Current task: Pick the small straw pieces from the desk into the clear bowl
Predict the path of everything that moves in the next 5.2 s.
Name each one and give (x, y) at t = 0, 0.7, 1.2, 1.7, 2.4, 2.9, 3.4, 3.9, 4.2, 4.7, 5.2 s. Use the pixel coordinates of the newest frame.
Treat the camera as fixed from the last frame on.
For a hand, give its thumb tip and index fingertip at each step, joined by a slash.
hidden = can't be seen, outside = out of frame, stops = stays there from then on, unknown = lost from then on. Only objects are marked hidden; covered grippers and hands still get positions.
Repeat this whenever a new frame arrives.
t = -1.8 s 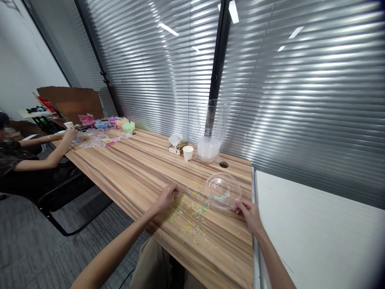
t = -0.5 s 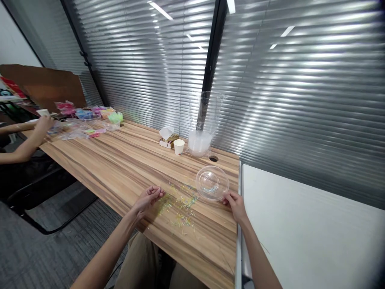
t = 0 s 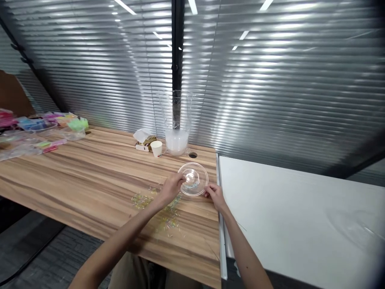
left hand: (186, 182)/(185, 184) (172, 180)/(172, 183) (188, 169)/(188, 170) (173, 188)/(172, 183) (169, 185)/(168, 184) (169, 186)/(173, 187) (170, 186)/(174, 188) (171, 187)/(175, 188) (171, 185)/(176, 187) (170, 186)/(175, 187) (168, 187)/(170, 189)
right hand: (204, 186)/(204, 193) (208, 182)/(208, 190) (208, 181)/(207, 190) (210, 181)/(209, 192) (175, 192)/(174, 188) (176, 188)/(172, 188) (176, 189)/(173, 188) (177, 188)/(174, 188) (177, 187)/(173, 187) (175, 188)/(172, 187) (173, 190)/(172, 189)

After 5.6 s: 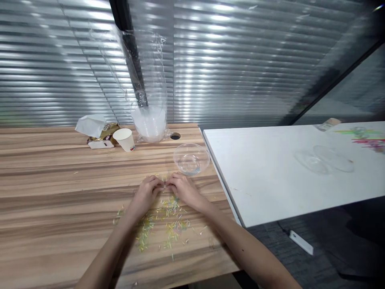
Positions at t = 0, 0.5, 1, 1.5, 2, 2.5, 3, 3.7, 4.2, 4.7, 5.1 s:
left hand: (161, 187)/(164, 188) (157, 185)/(161, 189) (150, 183)/(156, 183) (144, 177)/(147, 179) (146, 176)/(148, 180) (148, 177)/(152, 179) (189, 157)/(190, 159) (173, 183)/(177, 184) (166, 183)/(174, 181) (165, 186)/(175, 182) (164, 186)/(174, 183)
right hand: (170, 185)/(165, 188) (169, 185)/(167, 188) (173, 175)/(169, 177) (173, 171)/(170, 175) (171, 175)/(165, 178) (200, 157)/(193, 157) (190, 175)/(186, 176) (182, 181)/(179, 184) (201, 161)/(196, 161) (180, 183)/(176, 183) (179, 185)/(175, 184)

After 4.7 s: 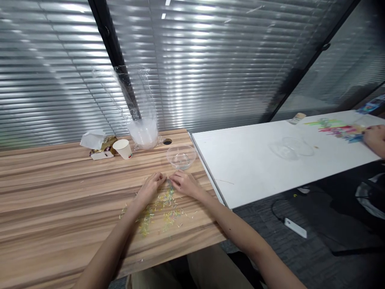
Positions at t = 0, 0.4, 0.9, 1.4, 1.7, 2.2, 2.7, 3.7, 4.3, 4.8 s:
left hand: (161, 185)/(170, 181) (161, 185)/(169, 182) (163, 186)/(174, 179) (168, 186)/(174, 185) (170, 185)/(173, 187) (170, 186)/(173, 188) (167, 185)/(168, 188) (184, 156)/(184, 160) (170, 185)/(172, 186) (174, 191)/(173, 193)
right hand: (173, 180)/(170, 181) (173, 182)/(169, 182) (174, 181)/(173, 182) (176, 184)/(173, 186) (176, 184)/(174, 187) (176, 184)/(175, 188) (176, 183)/(175, 187) (175, 179)/(173, 182) stops

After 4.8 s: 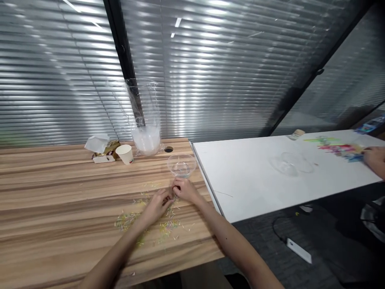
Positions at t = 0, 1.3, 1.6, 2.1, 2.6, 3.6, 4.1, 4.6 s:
left hand: (172, 200)/(172, 202) (162, 195)/(162, 199) stops

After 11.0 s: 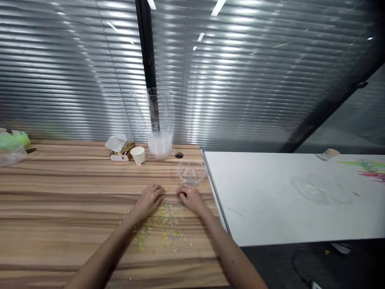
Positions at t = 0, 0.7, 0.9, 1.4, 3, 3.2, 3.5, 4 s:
left hand: (163, 196)/(165, 195) (152, 190)/(159, 185) (148, 192)/(158, 186) (150, 189)/(158, 186) unknown

